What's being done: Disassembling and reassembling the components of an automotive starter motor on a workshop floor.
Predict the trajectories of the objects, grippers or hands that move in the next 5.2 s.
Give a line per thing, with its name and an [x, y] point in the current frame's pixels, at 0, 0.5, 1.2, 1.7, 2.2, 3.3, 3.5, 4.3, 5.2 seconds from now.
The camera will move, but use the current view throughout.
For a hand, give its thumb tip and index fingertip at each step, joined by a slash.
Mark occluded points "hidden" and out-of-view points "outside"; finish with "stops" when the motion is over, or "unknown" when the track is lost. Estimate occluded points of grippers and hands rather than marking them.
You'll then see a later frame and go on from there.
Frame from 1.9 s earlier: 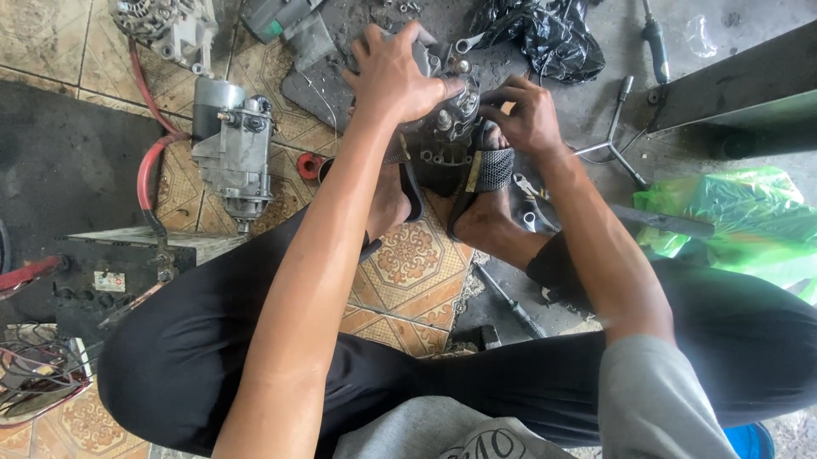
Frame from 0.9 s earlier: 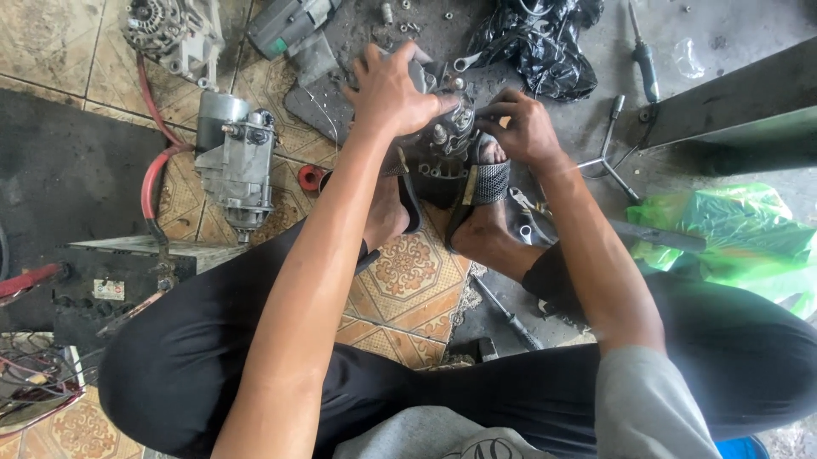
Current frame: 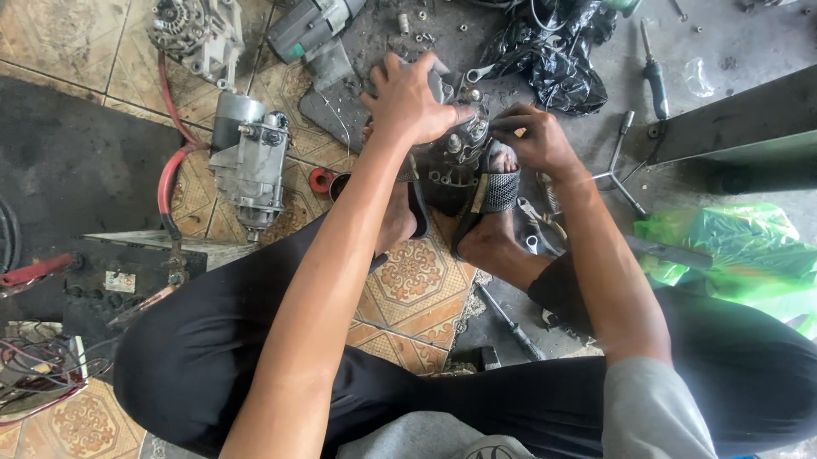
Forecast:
dark starter motor with solenoid: [448, 140] [448, 140] [448, 140] [448, 143] [448, 141] [442, 137] [442, 136] [430, 104] [452, 138]
left hand: [470, 113]/[440, 73] [472, 114]/[440, 72] [469, 114]/[438, 74] [471, 114]/[438, 74] [469, 114]/[434, 77] [468, 106]/[433, 81] [468, 108]/[435, 82] [455, 123]/[430, 80] [476, 115]/[440, 81]
right hand: [491, 141]/[490, 127] [490, 141]/[490, 127] [494, 142]/[489, 130] [492, 142]/[493, 129] [489, 141]/[492, 126] [489, 133]/[487, 125] [492, 133]/[491, 125] [417, 3]/[413, 7] [502, 132]/[505, 117]

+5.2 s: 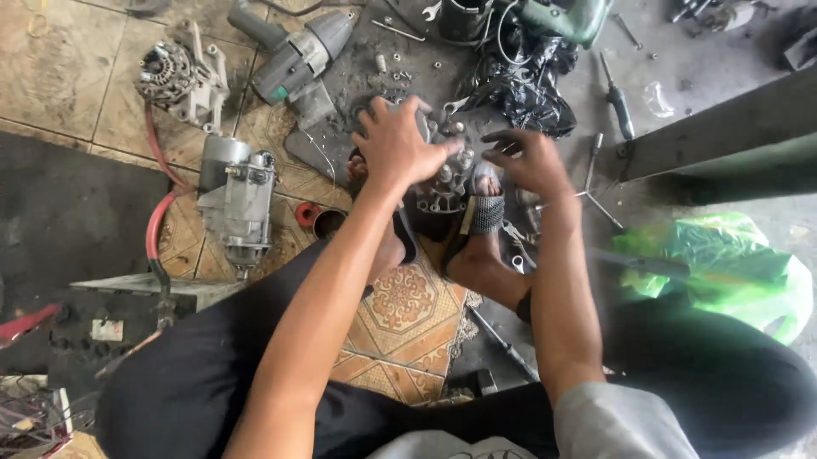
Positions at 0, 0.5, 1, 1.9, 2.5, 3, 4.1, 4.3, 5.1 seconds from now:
dark starter motor with solenoid: [440, 166] [444, 176] [449, 177] [451, 180] [439, 188] [447, 192] [447, 192] [447, 194] [442, 198]
left hand: [462, 144]/[427, 113] [467, 148]/[432, 123] [469, 147]/[431, 118] [472, 148]/[418, 126] [469, 172]/[479, 116] [470, 174]/[478, 146] stops
right hand: [488, 159]/[490, 145] [481, 171]/[480, 160] [484, 168]/[481, 157] [483, 176]/[496, 156] [478, 185]/[480, 171] [449, 216]/[458, 211] [439, 207]/[447, 205] stops

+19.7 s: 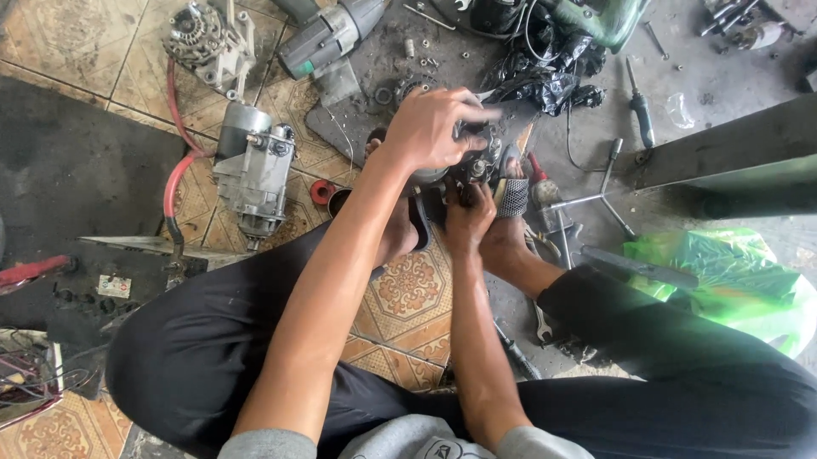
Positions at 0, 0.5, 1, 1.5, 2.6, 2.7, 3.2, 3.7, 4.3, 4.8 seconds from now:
dark starter motor with solenoid: [456, 164] [441, 158] [440, 158] [439, 157] [435, 153] [435, 154] [437, 153] [438, 149] [433, 145] [431, 128]
left hand: [486, 149]/[497, 108] [472, 148]/[444, 93] [463, 145]/[438, 95] [456, 152]/[433, 101] [452, 138]/[430, 102] [449, 138]/[431, 102] [433, 137]/[430, 102] [441, 134]/[432, 98] [451, 130]/[428, 98] [444, 129]/[428, 90]
right hand: [447, 185]/[455, 184] [443, 184]/[450, 184] [482, 174]/[487, 168] [482, 151]/[475, 140] [479, 152]/[475, 143] [477, 151]/[475, 140] [476, 151]/[476, 142] [478, 149]/[477, 142] [476, 154]/[479, 146] [449, 27]/[459, 27]

